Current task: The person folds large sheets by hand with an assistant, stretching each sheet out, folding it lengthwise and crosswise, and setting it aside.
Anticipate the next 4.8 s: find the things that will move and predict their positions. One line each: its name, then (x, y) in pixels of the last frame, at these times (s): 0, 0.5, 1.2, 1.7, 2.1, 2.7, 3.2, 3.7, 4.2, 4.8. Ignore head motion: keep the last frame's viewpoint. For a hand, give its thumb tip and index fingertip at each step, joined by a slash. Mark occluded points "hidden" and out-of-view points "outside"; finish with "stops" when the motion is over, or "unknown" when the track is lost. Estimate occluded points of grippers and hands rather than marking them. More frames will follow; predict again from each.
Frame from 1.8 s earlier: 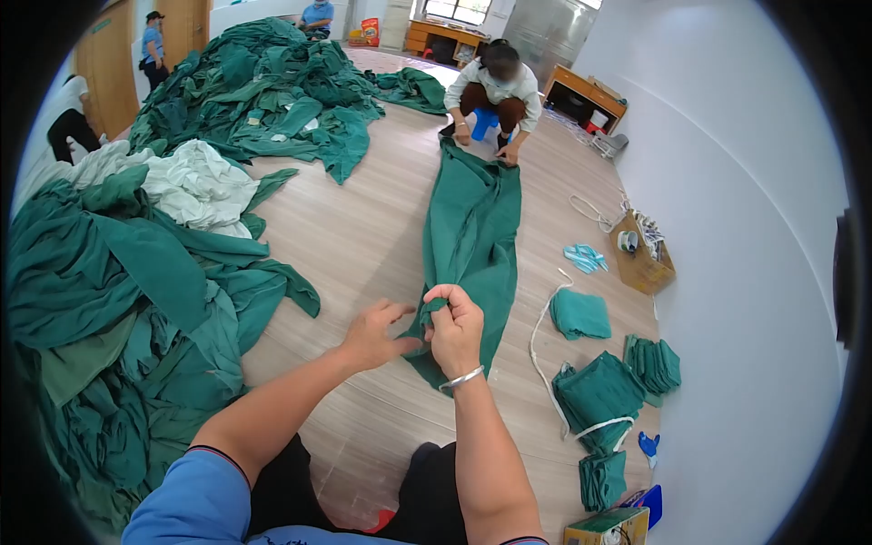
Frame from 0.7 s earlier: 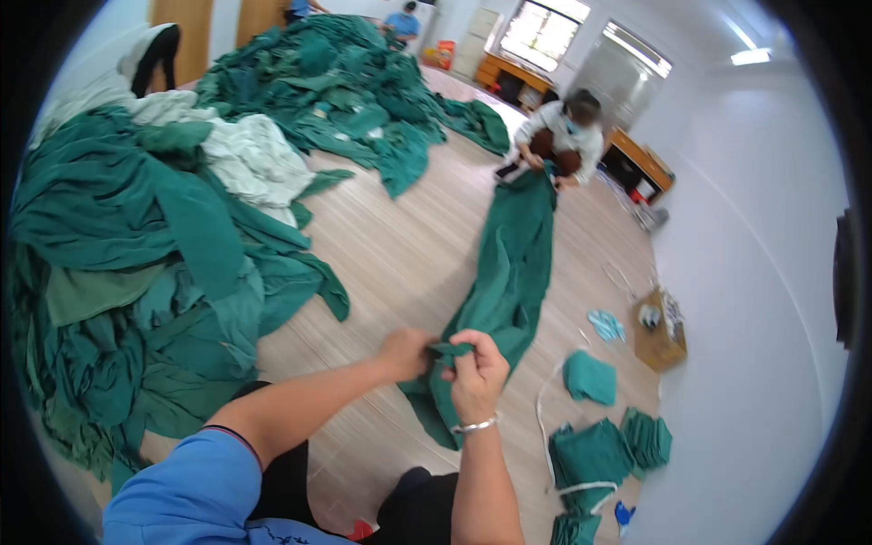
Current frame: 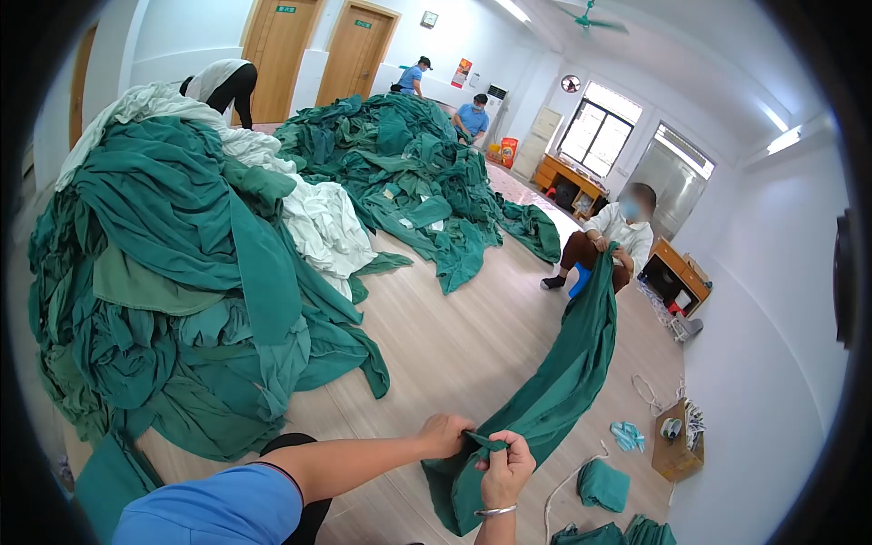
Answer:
dark green sheet: (561, 375) (553, 399) (567, 411) (594, 395) (521, 358) (482, 384) (477, 415) (492, 405) (484, 404) (458, 397)
left hand: (461, 436)/(472, 431) (464, 410)/(468, 409) (435, 411)/(436, 407) (412, 304)/(414, 297) (348, 293)/(350, 289) (328, 397)/(339, 399) (336, 405)/(340, 403) (412, 478)/(424, 462) (400, 478)/(417, 467) (399, 478)/(418, 468)
right hand: (499, 442)/(494, 440) (499, 443)/(493, 441) (562, 491)/(555, 480) outside outside outside outside (545, 527)/(543, 523) (549, 497)/(548, 494) (479, 398)/(485, 387)

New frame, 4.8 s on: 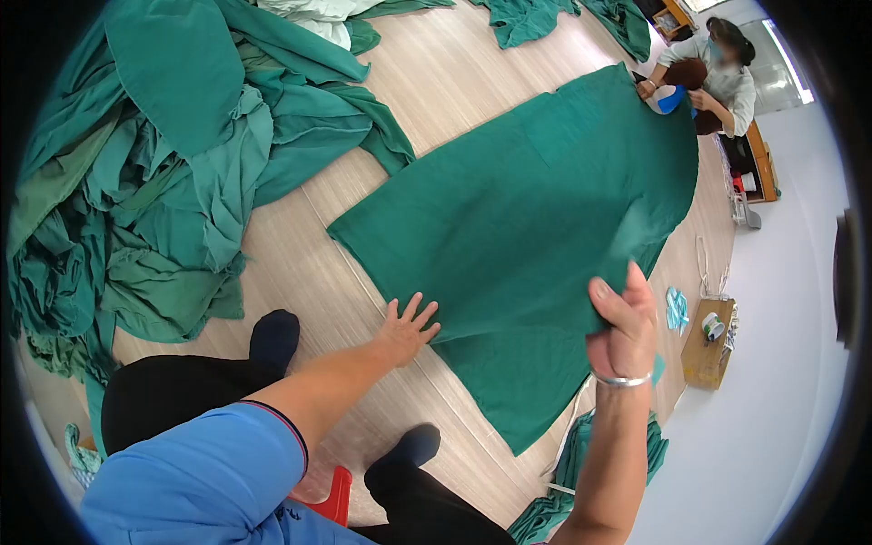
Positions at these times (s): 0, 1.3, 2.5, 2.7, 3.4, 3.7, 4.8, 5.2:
dark green sheet: (525, 232) (514, 179) (555, 233) (560, 235) (580, 238) (579, 225) (515, 151) (517, 165)
left hand: (408, 343)/(438, 324) (421, 332)/(427, 307) (425, 281)/(432, 256) (421, 344)/(438, 310) (406, 364)/(432, 328) (406, 368)/(430, 326) (405, 252)/(398, 226) (362, 214)/(359, 212)
right hand: (592, 288)/(610, 266) (318, 156)/(329, 151) (527, 392)/(531, 391) (535, 423)/(548, 430) (616, 391)/(607, 375) (641, 338)/(629, 317) (386, 150)/(383, 158) (430, 216)/(434, 234)

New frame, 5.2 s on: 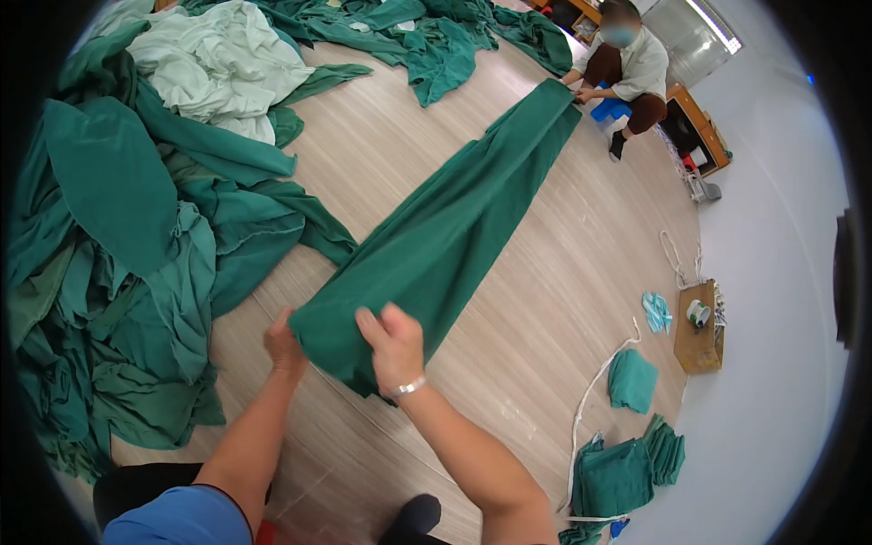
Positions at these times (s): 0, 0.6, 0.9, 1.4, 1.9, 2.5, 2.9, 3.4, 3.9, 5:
dark green sheet: (443, 238) (451, 247) (442, 246) (472, 212) (475, 213) (473, 211) (474, 213) (474, 225) (464, 305) (504, 404)
left hand: (307, 317)/(304, 315) (304, 312)/(300, 301) (345, 314)/(332, 294) (408, 212)/(407, 215) (391, 241)/(385, 229) (400, 236)/(387, 222) (390, 241)/(383, 237) (388, 259)/(379, 256) (394, 272)/(390, 278) (496, 373)/(482, 361)
right hand: (361, 316)/(369, 332) (392, 380)/(405, 389) (399, 371)/(407, 378) (512, 287)/(497, 288) (458, 297)/(465, 303) (461, 295)/(475, 303) (461, 301)/(465, 305) (458, 325)/(460, 331) (525, 374)/(498, 387) (554, 440)/(540, 435)

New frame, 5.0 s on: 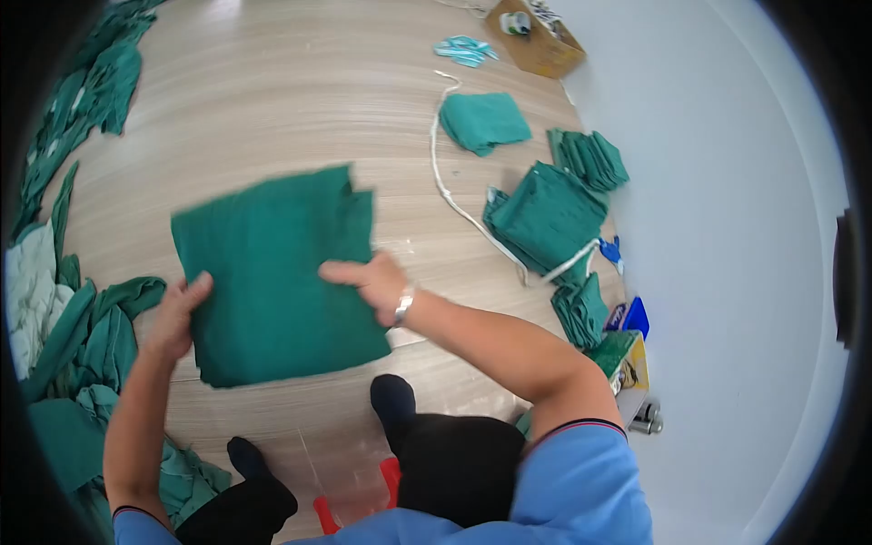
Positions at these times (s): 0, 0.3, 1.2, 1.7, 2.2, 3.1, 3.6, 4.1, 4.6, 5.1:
dark green sheet: (279, 277) (516, 272) hidden hidden hidden hidden hidden hidden hidden hidden
large pale mint-white sheet: (30, 293) (30, 293) (30, 293) hidden hidden hidden (119, 329) (252, 363) (277, 414) (111, 146)
left hand: (205, 281)/(219, 271) (149, 326)/(149, 300) unknown
right hand: (331, 271)/(332, 272) (548, 335)/(525, 319) (159, 364)/(170, 341) unknown

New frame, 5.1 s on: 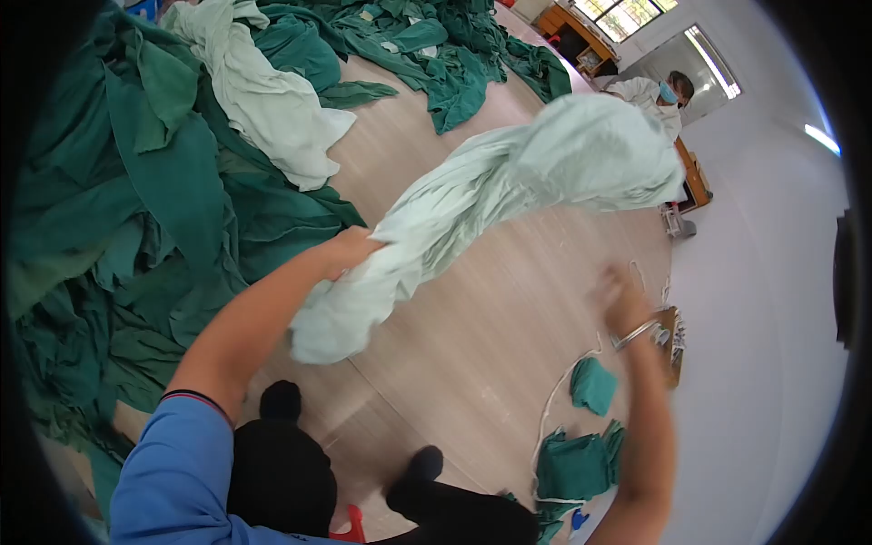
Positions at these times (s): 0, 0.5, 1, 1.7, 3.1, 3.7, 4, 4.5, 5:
large pale mint-white sheet: (490, 184) (457, 236) (456, 262) (493, 284) (473, 347) (530, 330) (549, 362) (533, 406) (545, 383)
left hand: (390, 243)/(389, 250) (340, 340)/(330, 294) (416, 281)/(426, 276) (420, 402)/(445, 378) (133, 260)/(128, 259) (208, 349)/(191, 337) (203, 343)/(201, 337) (155, 350)/(159, 347) (171, 366)/(172, 362)
right hand: (594, 295)/(608, 270) (413, 409)/(415, 401) (437, 369)/(442, 353) (481, 320)/(480, 316) (496, 478)/(506, 479) (504, 471)/(503, 462) (570, 512)/(568, 512) (620, 521)/(612, 521) (595, 533)/(591, 532)

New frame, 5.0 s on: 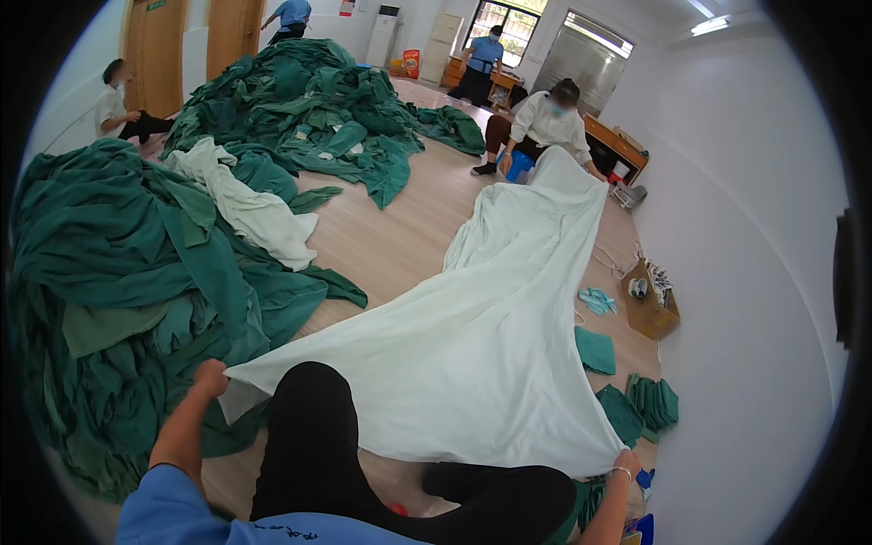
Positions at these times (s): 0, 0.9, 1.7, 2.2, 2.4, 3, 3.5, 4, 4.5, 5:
large pale mint-white sheet: (490, 327) (501, 336) (485, 259) (460, 234) (462, 229) (545, 268) (545, 281) (529, 250) (528, 186) (486, 228)
left hand: (224, 378)/(223, 378) (225, 363)/(227, 363) (194, 275)/(195, 272) (178, 235)/(183, 230) (198, 202)/(201, 186) (471, 398)/(484, 400) (450, 384)/(457, 375) (439, 388)/(436, 371) (481, 401)/(503, 390) (490, 370)/(497, 365)
right hand: (625, 451)/(624, 454) (631, 457)/(635, 461) (709, 463)/(707, 474) (709, 460)/(710, 467) (702, 421)/(706, 421) (489, 369)/(494, 358) (448, 393)/(458, 373) (460, 407)/(476, 380) (487, 411)/(479, 403) (485, 400)/(508, 377)

